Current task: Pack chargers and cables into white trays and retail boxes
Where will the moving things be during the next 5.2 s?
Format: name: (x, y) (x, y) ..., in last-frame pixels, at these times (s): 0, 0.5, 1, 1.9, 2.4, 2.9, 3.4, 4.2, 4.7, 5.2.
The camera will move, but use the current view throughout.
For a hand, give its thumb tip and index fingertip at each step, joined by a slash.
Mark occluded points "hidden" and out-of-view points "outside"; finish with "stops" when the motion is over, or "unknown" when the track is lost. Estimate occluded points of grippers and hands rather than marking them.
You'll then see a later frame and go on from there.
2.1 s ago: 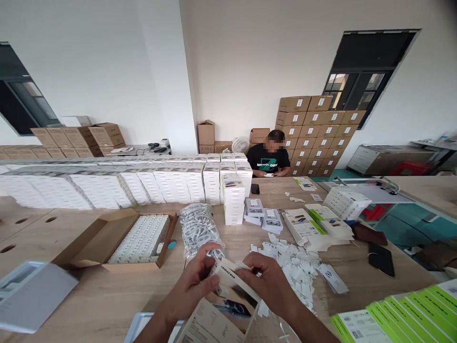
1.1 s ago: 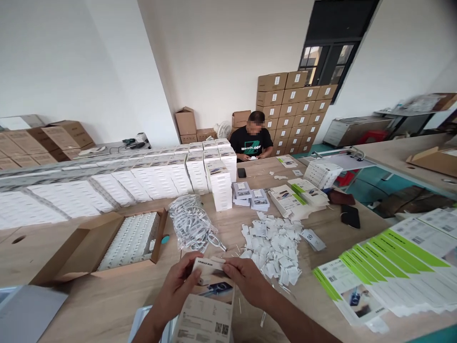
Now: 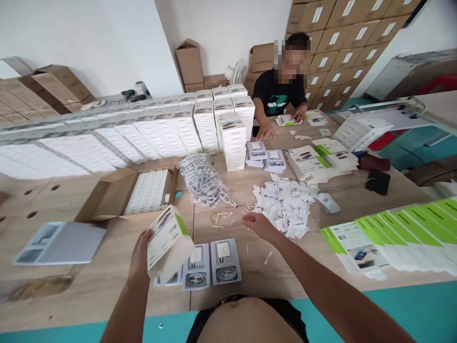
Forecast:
white and green retail box: hidden (163, 249) (190, 249) (204, 229) (204, 267) (186, 290) (181, 301) (231, 279) stops
white tray with charger and cable: (226, 261) (222, 263) (219, 223) hidden hidden (224, 246) (231, 234) (239, 236) (223, 229) (226, 237)
right hand: (240, 221)/(239, 219) (234, 269)/(217, 244) (229, 228)/(234, 205) (227, 219)/(223, 209) (218, 248)/(216, 246) (241, 227)/(245, 228) (248, 218)/(247, 218) (254, 209)/(252, 207) (230, 241)/(224, 236) (226, 247)/(223, 246)

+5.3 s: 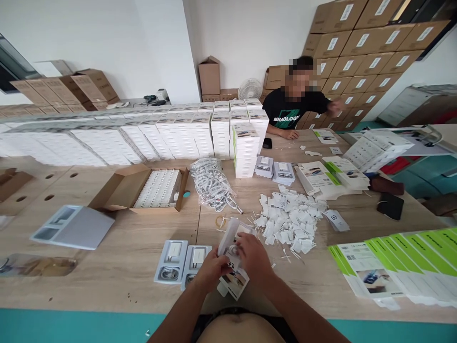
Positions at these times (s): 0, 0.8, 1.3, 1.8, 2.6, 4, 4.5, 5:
white and green retail box: (235, 282) (235, 282) (235, 282) (235, 282) (252, 256) (230, 267) (227, 272) (228, 265)
white tray with charger and cable: (233, 242) (235, 247) (234, 237) (250, 246) (271, 239) hidden hidden hidden
left hand: (232, 259)/(231, 250) (228, 250)/(231, 251) (229, 252)/(228, 243) (237, 244)/(239, 241) (249, 271)/(246, 228) (230, 230)/(236, 224) (231, 238)/(236, 223) (225, 228)/(230, 220)
right hand: (239, 247)/(236, 245) (232, 253)/(229, 253) (237, 250)/(255, 220) (267, 233)/(262, 225) (291, 238)/(287, 226) (257, 233)/(252, 229) (248, 241)/(249, 246) (255, 240)/(242, 233)

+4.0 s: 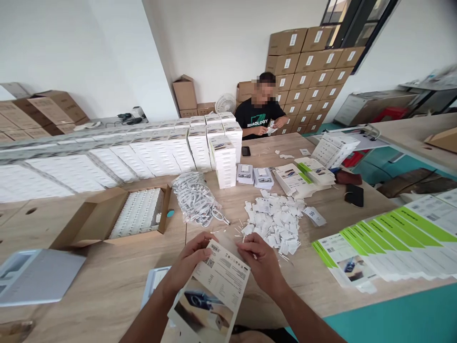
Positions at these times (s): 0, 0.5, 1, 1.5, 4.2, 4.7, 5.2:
white and green retail box: (211, 293) (208, 300) (207, 291) (227, 277) hidden hidden hidden
white and green retail box: hidden hidden hidden hidden (291, 177) (291, 173) (294, 168)
left hand: (211, 250)/(217, 242) (213, 259)/(217, 241) (206, 249)/(211, 239) (214, 242)/(217, 230) outside unknown
right hand: (239, 247)/(235, 244) (230, 258)/(233, 262) (235, 256)/(223, 250) (244, 242)/(237, 237) unknown

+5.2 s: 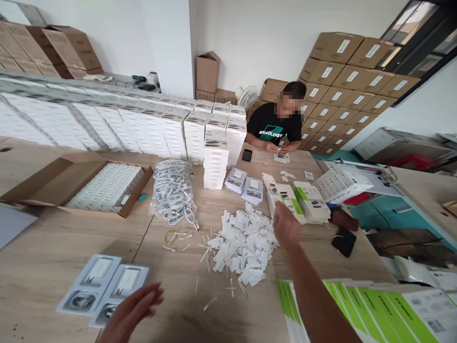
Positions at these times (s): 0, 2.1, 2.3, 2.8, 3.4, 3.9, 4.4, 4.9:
white and green retail box: (283, 198) (83, 322) (88, 315) outside outside outside outside outside
small white hang tab: hidden hidden (210, 244) (157, 273) (131, 291) (136, 289) (136, 290) (134, 287)
right hand: (274, 214)/(272, 205) (213, 252)/(210, 247) (211, 241)/(213, 238) (172, 271)/(162, 271) (148, 293)/(140, 290) (147, 297)/(143, 296) (146, 296)/(143, 298) (147, 293)/(141, 287)

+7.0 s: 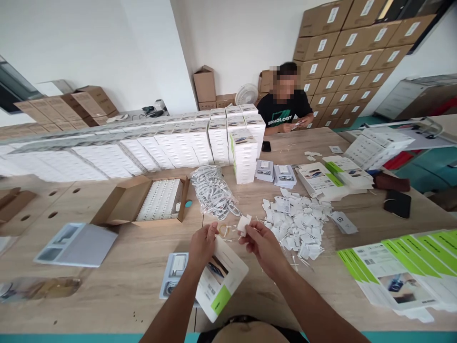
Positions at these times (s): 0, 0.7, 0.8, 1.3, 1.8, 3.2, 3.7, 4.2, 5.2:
white and green retail box: (219, 278) (239, 271) (240, 273) (236, 271) (229, 264) (236, 267) (223, 266) (226, 258) (218, 280)
small white hang tab: (243, 225) (241, 234) (237, 233) (232, 235) (227, 237) (237, 230) hidden hidden hidden
left hand: (215, 222)/(219, 233) (233, 235)/(235, 232) (233, 235)/(237, 229) (226, 232)/(232, 228) (220, 235)/(227, 232) (230, 232)/(235, 224) (192, 246)/(237, 249) (219, 243)/(229, 236) (210, 242)/(215, 234)
right hand: (244, 228)/(243, 231) (249, 237)/(242, 235) (250, 238)/(242, 235) (250, 241)/(239, 237) (244, 239)/(233, 238) (244, 225)/(245, 225) (238, 220)/(237, 208) unknown

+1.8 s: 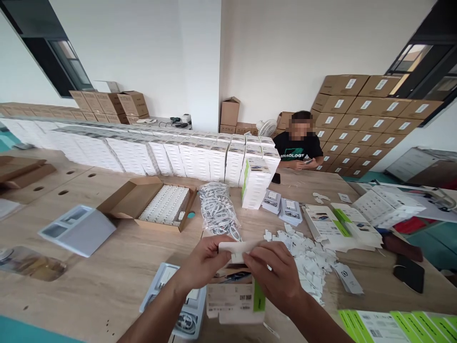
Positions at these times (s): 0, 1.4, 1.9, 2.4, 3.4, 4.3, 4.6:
white and green retail box: (236, 284) (243, 289) (227, 286) (230, 278) (222, 298) (222, 296) (224, 295)
small white hang tab: (238, 256) (249, 251) hidden hidden hidden hidden hidden
left hand: (233, 252)/(239, 251) (241, 252)/(246, 245) (202, 256)/(241, 273) (226, 261)/(234, 256) (220, 257)/(225, 251) (229, 257)/(234, 245) (230, 259)/(235, 234)
right hand: (252, 263)/(244, 259) (257, 248)/(256, 249) (248, 243)/(248, 231) unknown

